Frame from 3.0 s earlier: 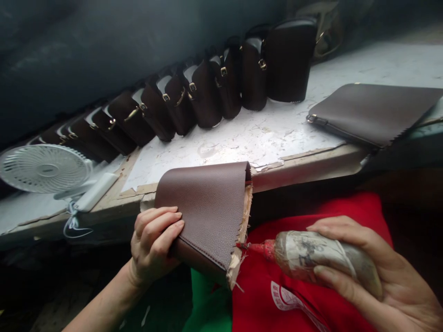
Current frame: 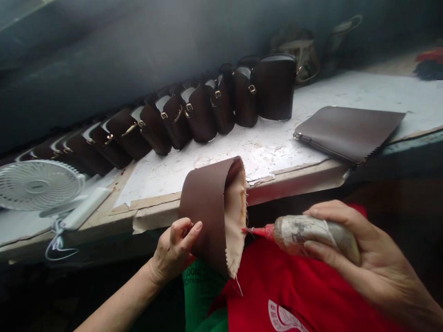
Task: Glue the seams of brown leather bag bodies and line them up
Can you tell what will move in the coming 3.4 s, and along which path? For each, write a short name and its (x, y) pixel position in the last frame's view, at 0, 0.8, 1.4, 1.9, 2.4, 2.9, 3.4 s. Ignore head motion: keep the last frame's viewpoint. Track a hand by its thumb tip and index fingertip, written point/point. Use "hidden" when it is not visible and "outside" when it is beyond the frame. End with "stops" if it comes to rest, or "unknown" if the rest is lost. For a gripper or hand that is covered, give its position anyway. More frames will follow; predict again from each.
glue bottle with red nozzle: (311, 238) (305, 249) (302, 244) (307, 265) (311, 282) (300, 258) (284, 244)
brown leather bag body: (211, 210) (214, 213) (214, 212) (214, 210) (215, 210) (216, 206) (227, 215)
left hand: (186, 236)/(200, 224) (184, 235)/(200, 228) (183, 235)/(200, 226) (188, 234)/(200, 223) (189, 233)/(198, 224) (214, 249)/(207, 214) (210, 223)/(209, 200)
right hand: (309, 238)/(311, 220) (301, 243)/(298, 227) (302, 242)/(301, 227) (305, 260)/(303, 242) (306, 274)/(303, 250) (298, 255)/(298, 239) (283, 240)/(286, 229)

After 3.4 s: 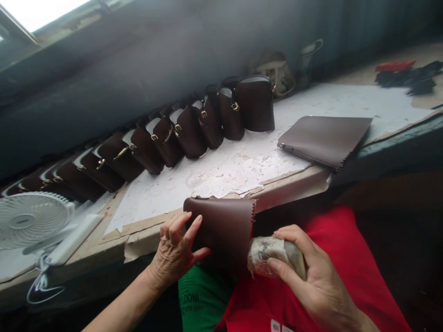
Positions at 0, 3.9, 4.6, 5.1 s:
glue bottle with red nozzle: (276, 257) (320, 214) (268, 175) (269, 167)
brown leather bag body: (221, 231) (196, 184) (198, 181) (198, 180)
left hand: (205, 241)/(200, 217) (178, 201)/(186, 156) (183, 210)/(185, 154) (183, 209)/(183, 152)
right hand: (275, 253)/(276, 241) (331, 204)/(330, 195) (267, 169)/(276, 161) (265, 162)/(276, 157)

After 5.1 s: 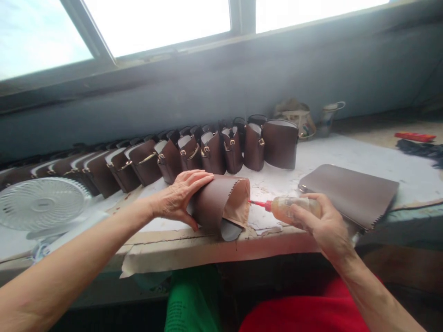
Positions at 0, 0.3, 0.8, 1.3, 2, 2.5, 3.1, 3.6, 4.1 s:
glue bottle with red nozzle: (293, 209) (292, 218) (289, 223) (286, 227) (284, 237) (287, 236) (285, 259) (284, 251) (284, 238)
brown leather bag body: (220, 206) (220, 205) (220, 209) (218, 214) (217, 218) stops
left hand: (197, 231)/(214, 176) (198, 232)/(214, 178) (198, 234)/(214, 186) (198, 232)/(210, 193) (196, 234)/(203, 202) (196, 234)/(201, 204) (196, 233)/(201, 206) stops
right hand: (291, 204)/(300, 200) (290, 212)/(295, 206) (287, 219)/(292, 213) (284, 224)/(290, 218) (285, 231)/(289, 225) (288, 235)/(293, 228) (286, 250)/(287, 239) (285, 253)/(287, 240) (285, 238)/(290, 227)

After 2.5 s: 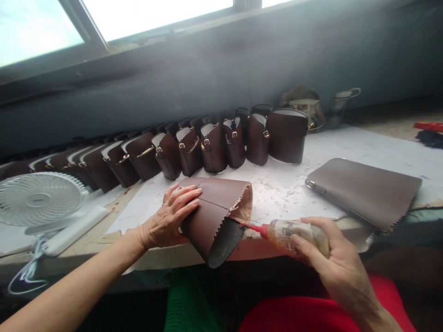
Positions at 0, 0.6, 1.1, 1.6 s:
glue bottle with red nozzle: (294, 237) (292, 262) (290, 254) (291, 239)
right hand: (295, 236)/(300, 228) (293, 253)/(294, 240) (292, 256)/(294, 242) (292, 239)/(297, 228)

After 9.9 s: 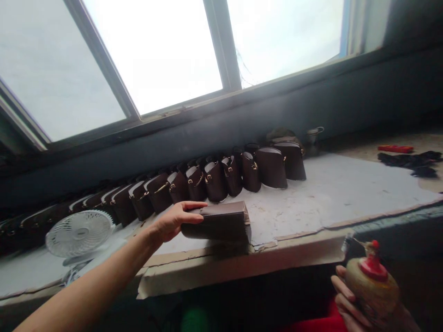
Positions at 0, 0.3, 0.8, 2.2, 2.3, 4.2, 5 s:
glue bottle with red nozzle: (372, 286) (355, 281) (293, 265) (269, 264) (269, 267) (263, 230) (262, 245)
brown leather bag body: (218, 222) (216, 234) (204, 252) (204, 257) (205, 258) (202, 250) (203, 248)
left hand: (204, 219)/(207, 206) (199, 236)/(205, 217) (177, 264)/(190, 235) (176, 270)/(189, 239) (175, 270)/(189, 239) (169, 262)/(187, 233) (177, 258)/(189, 230)
right hand: (381, 296)/(361, 271) (368, 284)/(354, 273) (298, 258)/(303, 253) (271, 264)/(272, 252) (270, 265)/(271, 254) (260, 226)/(264, 220) (261, 241)/(263, 235)

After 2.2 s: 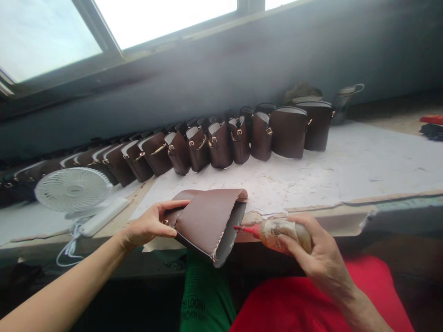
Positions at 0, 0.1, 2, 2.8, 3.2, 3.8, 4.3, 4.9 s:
glue bottle with red nozzle: (282, 235) (282, 238) (276, 201) (275, 217) (277, 240) (278, 239) (280, 238) (298, 246)
brown leather bag body: (209, 222) (210, 223) (207, 216) (208, 214) (209, 216) (210, 216) (210, 212) (206, 206)
left hand: (180, 234)/(193, 204) (179, 234)/(192, 204) (172, 226)/(190, 198) (180, 223)/(192, 195) (183, 228)/(191, 196) (187, 233)/(191, 197) (189, 233)/(192, 198) (189, 224)/(187, 192)
right hand: (284, 236)/(286, 224) (283, 237)/(284, 226) (273, 197)/(277, 191) (275, 212)/(276, 206) (277, 233)/(276, 222) (280, 237)/(279, 228) (280, 238)/(282, 229) (301, 233)/(303, 231)

